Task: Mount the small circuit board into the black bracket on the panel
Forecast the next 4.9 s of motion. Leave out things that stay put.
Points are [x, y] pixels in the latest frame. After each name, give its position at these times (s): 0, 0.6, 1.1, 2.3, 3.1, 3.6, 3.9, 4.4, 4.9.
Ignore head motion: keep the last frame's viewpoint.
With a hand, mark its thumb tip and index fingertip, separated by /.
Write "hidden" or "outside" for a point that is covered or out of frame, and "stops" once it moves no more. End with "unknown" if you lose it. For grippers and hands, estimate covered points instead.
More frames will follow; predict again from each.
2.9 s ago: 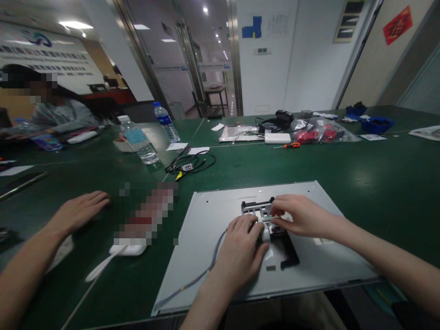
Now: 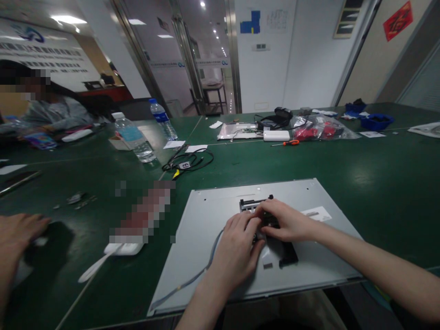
right hand: [265, 230]/[258, 221] [267, 226]/[258, 220] [266, 220]/[260, 215] [267, 224]/[258, 220] [267, 222]/[258, 219] stops

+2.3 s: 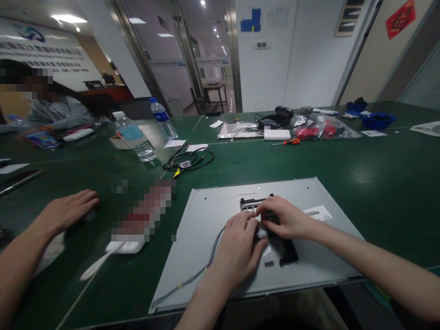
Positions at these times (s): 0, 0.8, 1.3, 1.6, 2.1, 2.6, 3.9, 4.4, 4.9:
right hand: [267, 222]/[258, 219] [267, 221]/[258, 218] [266, 220]/[258, 218] [266, 220]/[258, 217] [266, 218]/[258, 214] [268, 218]/[259, 214] [269, 225]/[263, 226] [267, 224]/[262, 225] [267, 218]/[260, 218]

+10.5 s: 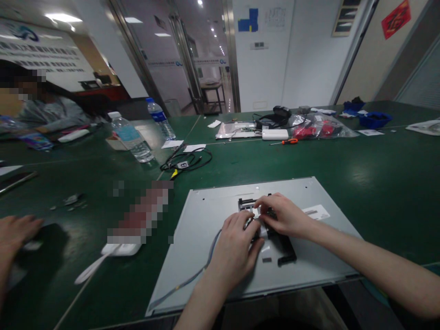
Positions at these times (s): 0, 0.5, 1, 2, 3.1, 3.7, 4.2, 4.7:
left hand: [260, 240]/[263, 230] [260, 240]/[267, 225] [262, 238]/[267, 228] [259, 240]/[264, 221] [269, 253]/[268, 222] [266, 248]/[267, 222] [263, 246]/[267, 227] [266, 249]/[266, 224]
right hand: [265, 217]/[256, 211] [264, 215]/[258, 209] [263, 212]/[259, 207] [270, 241]/[265, 244] [277, 259]/[268, 252] [278, 261]/[266, 254] [276, 255]/[265, 250] [269, 234]/[263, 233]

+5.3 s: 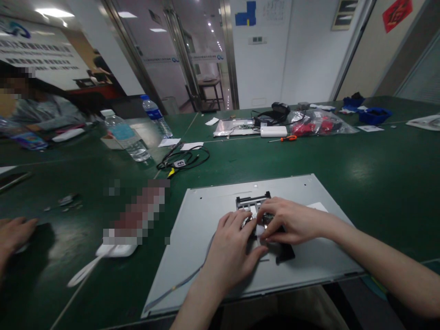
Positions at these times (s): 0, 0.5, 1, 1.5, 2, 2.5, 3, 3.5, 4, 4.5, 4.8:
left hand: [264, 249]/[264, 223] [264, 247]/[264, 222] [262, 246]/[263, 221] [264, 247]/[263, 221] [264, 245]/[263, 220] [258, 234]/[258, 231] [257, 233]/[258, 230] [253, 232]/[257, 230] stops
right hand: [270, 246]/[263, 246] [272, 250]/[264, 249] [271, 253]/[265, 249] [263, 221]/[261, 221] [262, 217]/[261, 218] [263, 214]/[262, 215] stops

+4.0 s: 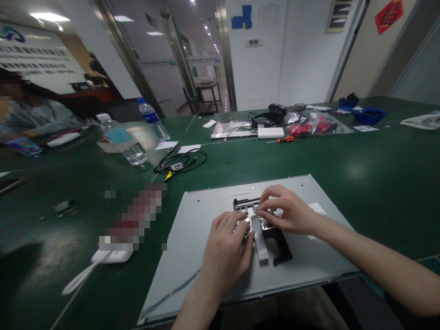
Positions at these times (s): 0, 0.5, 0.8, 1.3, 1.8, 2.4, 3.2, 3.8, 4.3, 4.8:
left hand: [251, 234]/[254, 232] [251, 234]/[255, 230] [250, 234]/[255, 231] [249, 231]/[245, 216] [250, 234]/[240, 210] [254, 237]/[250, 212] [255, 240]/[256, 220] [254, 241]/[257, 223] [254, 242]/[257, 221] [257, 244]/[258, 222]
right hand: [260, 215]/[260, 218] [260, 215]/[260, 218] [261, 214]/[262, 217] [289, 209]/[289, 189] [290, 217]/[289, 193] [261, 200]/[256, 196] [255, 218]/[255, 219] [255, 218]/[255, 221] stops

